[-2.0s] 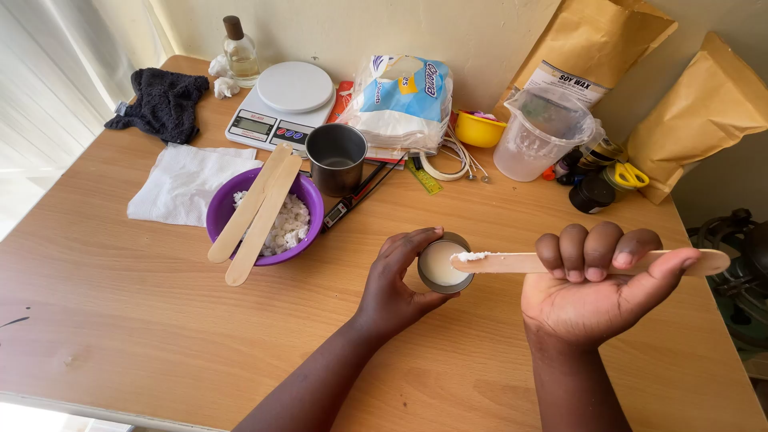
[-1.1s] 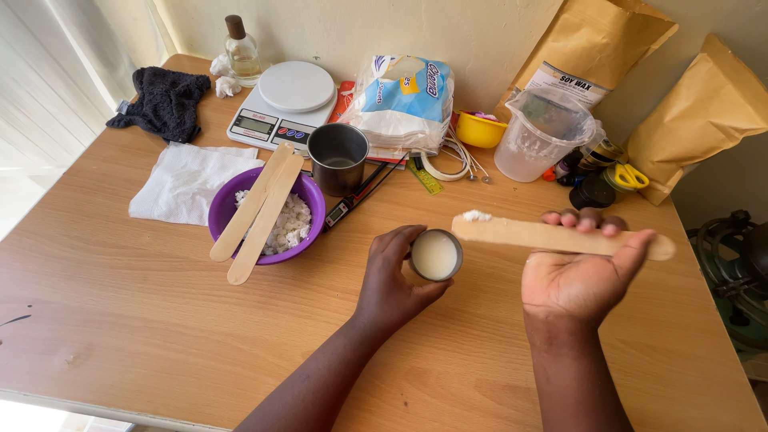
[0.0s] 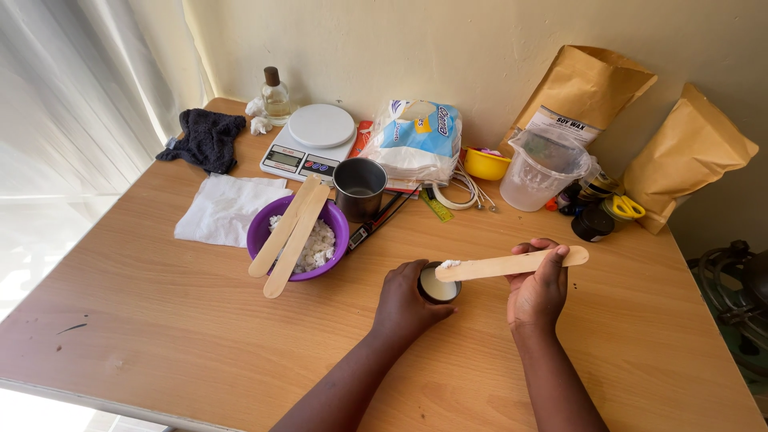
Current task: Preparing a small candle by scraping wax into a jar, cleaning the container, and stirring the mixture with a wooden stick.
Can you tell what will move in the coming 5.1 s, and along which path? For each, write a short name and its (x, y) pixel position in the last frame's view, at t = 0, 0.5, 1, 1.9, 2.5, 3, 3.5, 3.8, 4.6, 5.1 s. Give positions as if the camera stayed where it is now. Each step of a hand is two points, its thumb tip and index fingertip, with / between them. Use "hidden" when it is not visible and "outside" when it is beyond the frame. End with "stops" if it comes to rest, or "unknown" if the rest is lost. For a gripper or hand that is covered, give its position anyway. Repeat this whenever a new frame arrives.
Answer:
small metal candle tin: (439, 284) (450, 291) (450, 291) (450, 291) (450, 291) (450, 291) (450, 291) (450, 291) (445, 274) (451, 266)
wax-tipped wooden stick: (511, 264) (494, 249) (473, 253) (479, 263) stops
white paper napkin: (228, 210) (228, 210) (228, 210) (445, 213) (461, 267) (471, 248) (468, 284) (449, 271) (461, 272) (436, 290)
left hand: (455, 308)/(429, 262) (461, 300)/(418, 247) (238, 193)/(239, 194) (406, 235)/(409, 227) (439, 267)/(438, 255) (436, 266)/(451, 256) (454, 276)/(457, 273) (434, 249)/(444, 250) (444, 294)/(439, 253) (439, 278)/(437, 250)
right hand: (569, 245)/(538, 244) (522, 245)/(522, 249) (513, 246)/(490, 261) (490, 251)/(518, 207) (486, 267)/(486, 246) (556, 254)/(502, 236) (469, 290)/(481, 256) (485, 292)/(478, 243) (469, 290)/(462, 271) (456, 317)/(430, 280)

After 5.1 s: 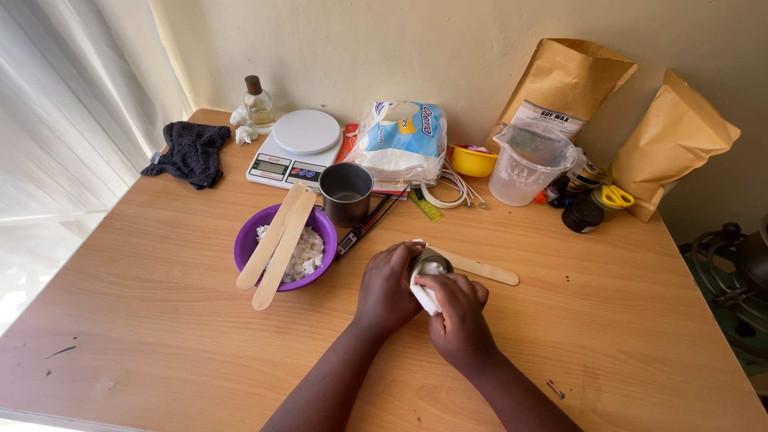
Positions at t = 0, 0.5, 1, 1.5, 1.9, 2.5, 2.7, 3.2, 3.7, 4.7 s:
small metal candle tin: (431, 269) (431, 265) (417, 255) (416, 258) (431, 266) (436, 269) (434, 269) (429, 263) (424, 256) (429, 252)
white paper napkin: (425, 292) (430, 299) (479, 262) (458, 273) (444, 288) (459, 287) (457, 288) (443, 292) (472, 265) (500, 260)
left hand: (426, 279)/(422, 251) (418, 275)/(422, 256) (424, 273)/(404, 240) (423, 274)/(412, 242) (432, 279)/(425, 251) (432, 285)/(430, 253) (425, 282)/(432, 254) (422, 278)/(423, 250) (428, 275)/(411, 243) (444, 278)/(407, 248)
right hand: (445, 317)/(416, 282) (447, 318)/(417, 293) (488, 266)/(493, 256) (464, 275)/(472, 259) (461, 292)/(433, 286) (469, 321)/(438, 294) (456, 319)/(437, 297) (458, 312)/(424, 292) (484, 269)/(482, 259) (504, 258)/(519, 246)

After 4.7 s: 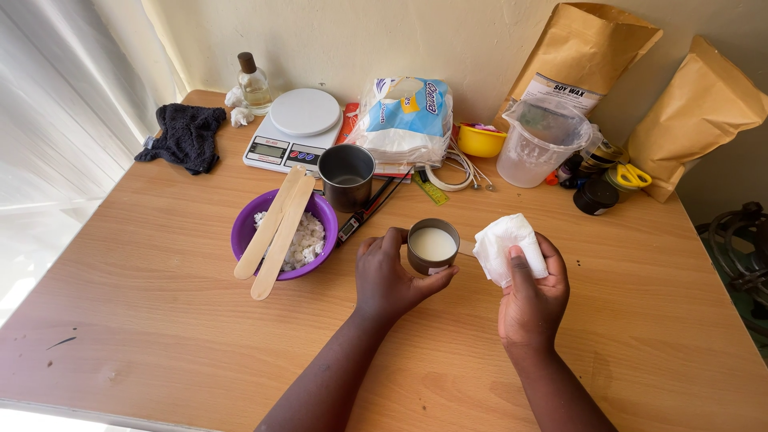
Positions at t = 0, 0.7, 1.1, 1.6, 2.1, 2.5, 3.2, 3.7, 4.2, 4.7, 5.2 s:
small metal candle tin: (433, 246) (442, 255) (437, 260) (444, 258) (446, 265) (441, 264) hidden hidden (430, 264) (443, 264) (418, 321)
white paper napkin: (509, 248) (509, 250) (455, 265) (441, 268) (448, 270) (447, 275) (456, 271) (451, 268) (376, 212) (372, 215) (391, 208)
left hand: (450, 269)/(410, 237) (454, 276)/(425, 233) (453, 284)/(434, 241) (450, 282)/(433, 245) (435, 284)/(432, 251) (434, 288)/(427, 253) (453, 270)/(439, 240) (445, 260)/(438, 249) (371, 221)/(347, 223) (369, 233)/(379, 223) (378, 234)/(381, 229)
right hand: (513, 247)/(529, 234) (516, 253)/(532, 239) (469, 281)/(437, 272) (462, 290)/(432, 271) (461, 293)/(444, 264) (461, 288)/(442, 265) (466, 271)/(469, 252) (467, 268)/(469, 250) (444, 271)/(469, 232) (434, 278)/(467, 232) (414, 352)/(409, 290)

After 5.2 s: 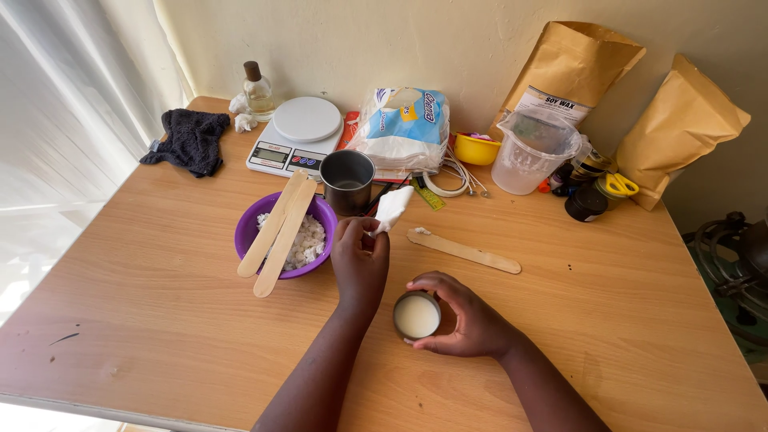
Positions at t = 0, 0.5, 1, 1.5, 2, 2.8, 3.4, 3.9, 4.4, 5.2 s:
small metal candle tin: (416, 317) (414, 332) (414, 332) (414, 332) (414, 332) (431, 268) (437, 298) stops
wax-tipped wooden stick: (463, 252) (463, 253) (469, 234) (477, 225) (502, 213) (455, 229) (516, 231) (458, 238) (466, 240) (468, 242)
white paper napkin: (391, 209) (396, 223) (400, 261) (419, 276) (412, 191) (408, 203) stops
left hand: (379, 234)/(381, 230) (388, 244)/(389, 244) (386, 277)/(396, 273) (392, 296)/(413, 306) (412, 229)/(421, 208) (447, 293)/(434, 249) (438, 330)/(444, 273) (444, 327)/(437, 274) stops
right hand: (412, 347)/(408, 288) (478, 264)/(477, 249) (482, 255)/(488, 247) (490, 249)/(494, 243) (500, 237)/(508, 233) (470, 262)/(482, 249) (546, 201)/(533, 196) (471, 201)/(452, 213) (498, 186)/(469, 211) (507, 187)/(482, 211)

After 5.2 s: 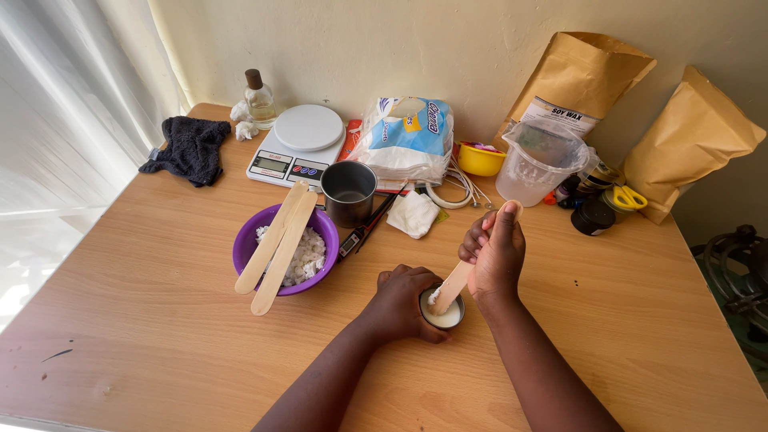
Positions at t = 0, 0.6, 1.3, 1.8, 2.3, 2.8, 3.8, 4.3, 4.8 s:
wax-tipped wooden stick: (473, 258) (489, 254) (482, 259) (475, 263) stops
left hand: (448, 342)/(443, 288) (447, 339)/(444, 287) (448, 341)/(446, 288) (454, 326)/(439, 280) (444, 270)/(424, 235) (391, 171)/(405, 184) (399, 185)/(400, 174) (418, 186)/(395, 173) (442, 202)/(416, 176)
right hand: (513, 201)/(487, 225) (531, 205)/(502, 225) (520, 206)/(496, 225) (497, 224)/(489, 223) (568, 237)/(582, 233) (426, 103)/(415, 102) (411, 162)/(407, 162) (406, 151)/(413, 157) (415, 110)/(412, 120)

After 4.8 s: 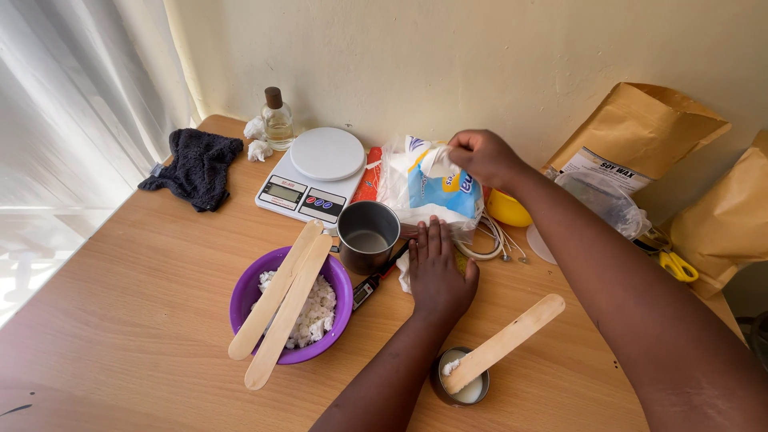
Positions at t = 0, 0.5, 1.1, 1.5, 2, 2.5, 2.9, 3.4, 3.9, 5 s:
wax-tipped wooden stick: (503, 343) (503, 343) (503, 343) (503, 343) (503, 343) (503, 343) (503, 343) (532, 331) (529, 341) (519, 337)
white paper napkin: (440, 162) (503, 47) (421, 160) (427, 163) (426, 167) (438, 182) stops
left hand: (472, 261)/(444, 226) (470, 253)/(442, 212) (470, 257)/(474, 233) (448, 253)/(446, 244) (446, 255)/(447, 243) (455, 268)/(465, 246) (467, 403)/(450, 332) (468, 430)/(469, 350) stops
right hand: (450, 155)/(446, 164) (570, 16)/(566, 33) (433, 137)/(423, 119) (401, 183)/(407, 155) (397, 187)/(408, 166) (585, 200)/(561, 194) (577, 340)/(583, 341) (542, 301)/(538, 296) (557, 286)/(521, 317) (555, 280)/(529, 312)

